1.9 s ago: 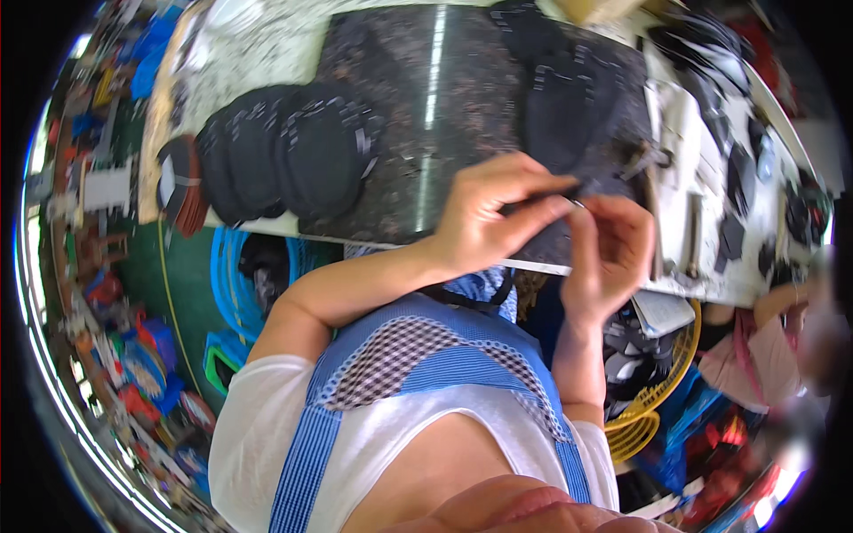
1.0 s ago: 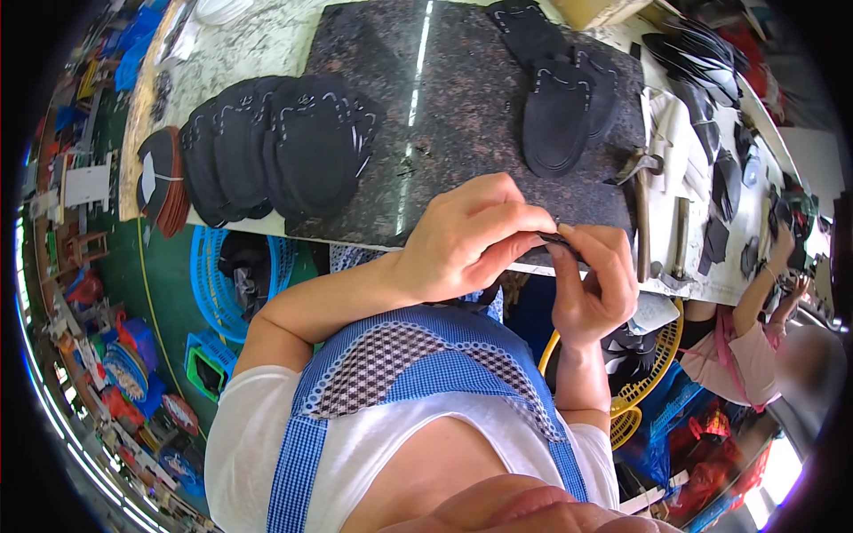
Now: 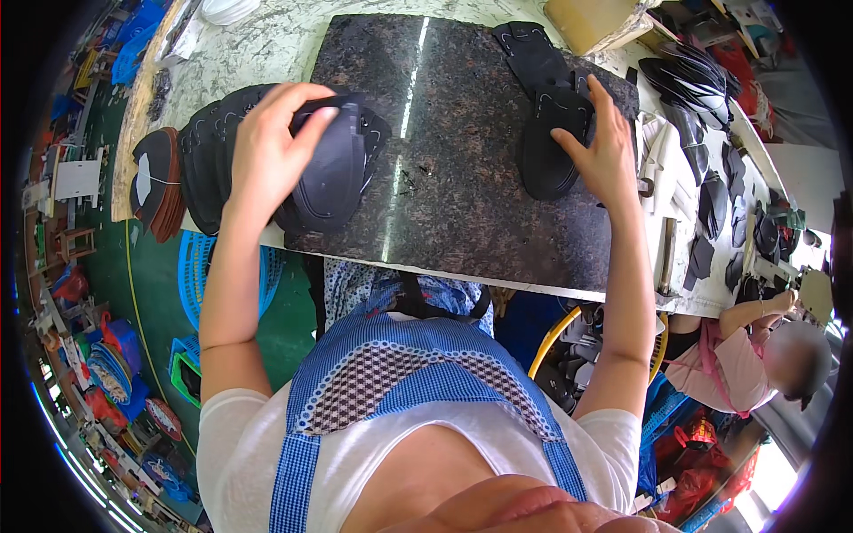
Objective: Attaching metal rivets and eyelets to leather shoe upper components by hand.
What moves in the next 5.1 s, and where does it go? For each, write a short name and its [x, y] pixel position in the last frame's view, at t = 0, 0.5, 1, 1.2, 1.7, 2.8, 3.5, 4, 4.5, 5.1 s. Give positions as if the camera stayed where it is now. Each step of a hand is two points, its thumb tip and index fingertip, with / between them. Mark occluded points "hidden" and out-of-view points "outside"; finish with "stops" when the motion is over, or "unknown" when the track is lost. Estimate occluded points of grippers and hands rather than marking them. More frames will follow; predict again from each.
black leather shoe upper: [552, 144] [492, 246] [492, 246] [492, 246] hidden [530, 224] [524, 256] [494, 295] [427, 262] [347, 161]
small metal rivet: hidden hidden [406, 181] hidden hidden [545, 209] hidden hidden hidden hidden
left hand: [331, 114]/[330, 93] [330, 144]/[334, 116] [391, 189]/[399, 184] [436, 178]/[447, 184] [465, 174]/[464, 189] [528, 214]/[530, 178] [527, 251]/[536, 229] [487, 282]/[497, 270] [415, 244]/[416, 227] [418, 183]/[427, 179]
right hand: [558, 133]/[584, 91] [523, 179]/[528, 139] [435, 188]/[425, 174] [457, 185]/[442, 161] [457, 201]/[454, 156] [552, 220]/[561, 193] [542, 243]/[556, 212] [496, 290]/[501, 279] [446, 244]/[450, 225] [444, 190]/[443, 173]

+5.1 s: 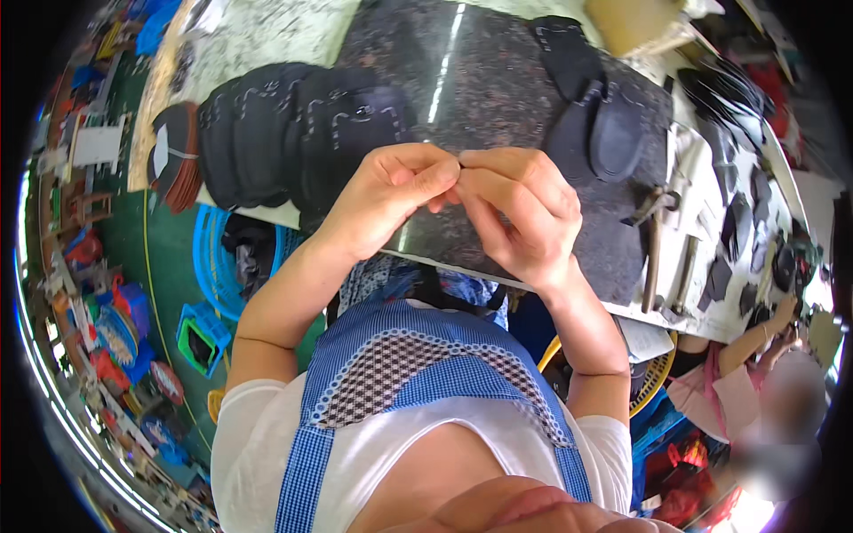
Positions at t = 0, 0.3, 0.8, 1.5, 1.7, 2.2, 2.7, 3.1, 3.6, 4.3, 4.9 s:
black leather shoe upper: [617, 133] [617, 133] [617, 133] [631, 155] [643, 182] [626, 193] [589, 235] [592, 289] [541, 266] [384, 181] [402, 154]
small metal rivet: [461, 164] [523, 173] [601, 190] [675, 214] [674, 182] [653, 201] hidden hidden hidden hidden hidden
left hand: [450, 175]/[461, 172] [545, 210]/[547, 219] [646, 215]/[625, 226] [642, 129]/[647, 99] [657, 173]/[670, 148] [638, 193]/[645, 177] [592, 248]/[610, 235] [584, 284]/[608, 275] [548, 275]/[561, 259] [381, 150]/[376, 125] [398, 200]/[401, 188]
right hand: [476, 185]/[477, 169] [547, 237]/[560, 203] [630, 231]/[641, 223] [680, 221]/[684, 205] [675, 196]/[694, 180] [657, 212]/[681, 198] [610, 254]/[626, 238] [589, 287]/[606, 277] [558, 269]/[564, 250] [502, 177]/[497, 160] [457, 173]/[452, 161]

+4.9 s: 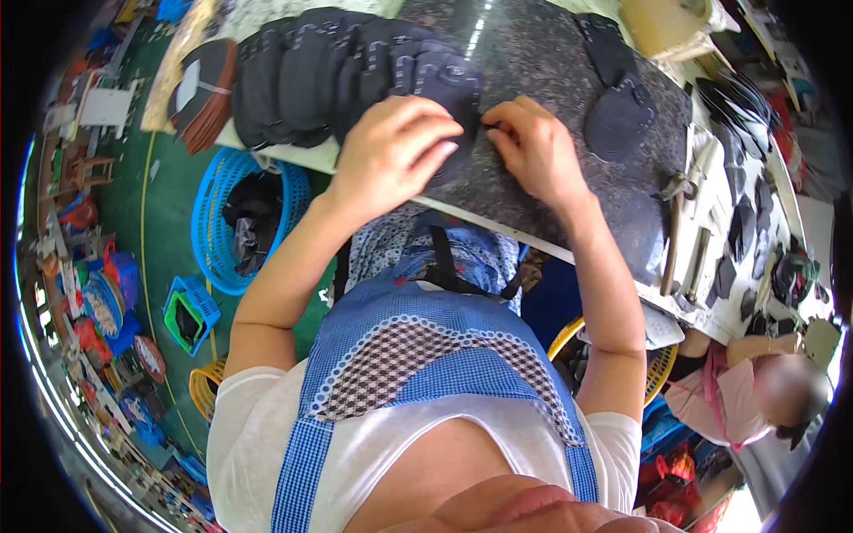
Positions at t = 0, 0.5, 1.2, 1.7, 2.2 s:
black leather shoe upper: [606, 49] [606, 49] [606, 49] [606, 60] [569, 7]
small metal rivet: hidden [531, 155] [622, 100] [662, 78] [670, 52]
left hand: [446, 145]/[453, 132] [519, 153]/[528, 155] [620, 95]/[612, 115] [596, 35]/[588, 16] outside
right hand: [499, 134]/[496, 121] [526, 168]/[536, 132] [625, 111]/[631, 86] [667, 84]/[664, 75] [674, 59]/[672, 47]

